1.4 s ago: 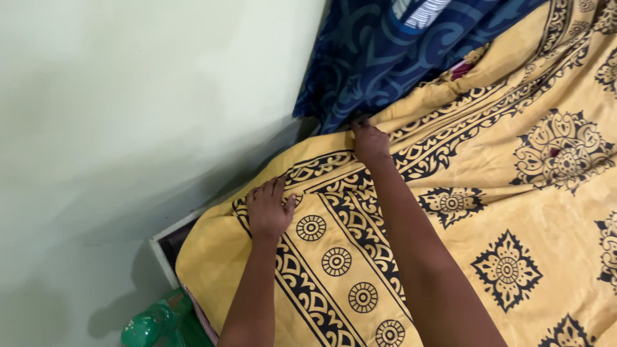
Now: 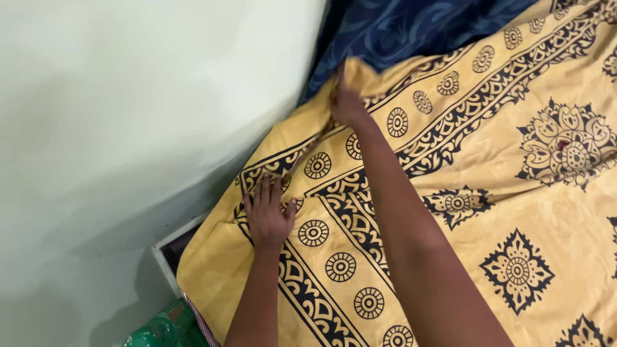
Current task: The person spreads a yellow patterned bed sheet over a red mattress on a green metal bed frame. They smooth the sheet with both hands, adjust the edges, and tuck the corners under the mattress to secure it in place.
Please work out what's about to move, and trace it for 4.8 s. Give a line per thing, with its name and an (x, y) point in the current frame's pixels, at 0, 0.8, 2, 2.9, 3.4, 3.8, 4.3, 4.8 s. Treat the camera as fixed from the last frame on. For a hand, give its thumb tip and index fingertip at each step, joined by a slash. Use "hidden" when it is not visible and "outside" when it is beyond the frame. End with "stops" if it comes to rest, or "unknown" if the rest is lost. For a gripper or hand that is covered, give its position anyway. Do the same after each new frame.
yellow patterned bed sheet: (453, 198) (488, 213) (520, 222) (475, 243) (464, 250) (456, 250) (440, 241) (435, 243)
left hand: (293, 199)/(276, 178) (334, 130)/(321, 124) (390, 183)/(394, 160) (279, 251)/(245, 229) (283, 243)/(253, 220) (268, 247)/(246, 224) (186, 232)/(174, 230) (188, 217)/(186, 203)
right hand: (332, 98)/(341, 60) (381, 153)/(397, 133) (417, 194)/(433, 174) (363, 230)/(375, 200) (369, 229)/(381, 202) (363, 229)/(377, 202) (280, 220)/(285, 211) (303, 194)/(302, 185)

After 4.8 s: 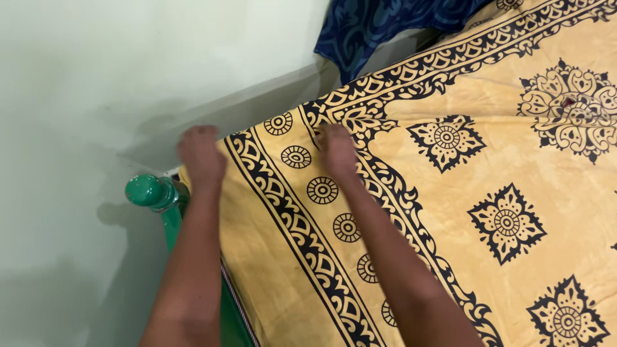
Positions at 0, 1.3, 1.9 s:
yellow patterned bed sheet: (443, 193) (411, 195) (434, 204)
left hand: (215, 146)/(214, 132) (292, 163)/(279, 138) (282, 155)/(270, 129)
right hand: (321, 138)/(321, 129) (333, 103)/(332, 92) (345, 154)/(357, 131)

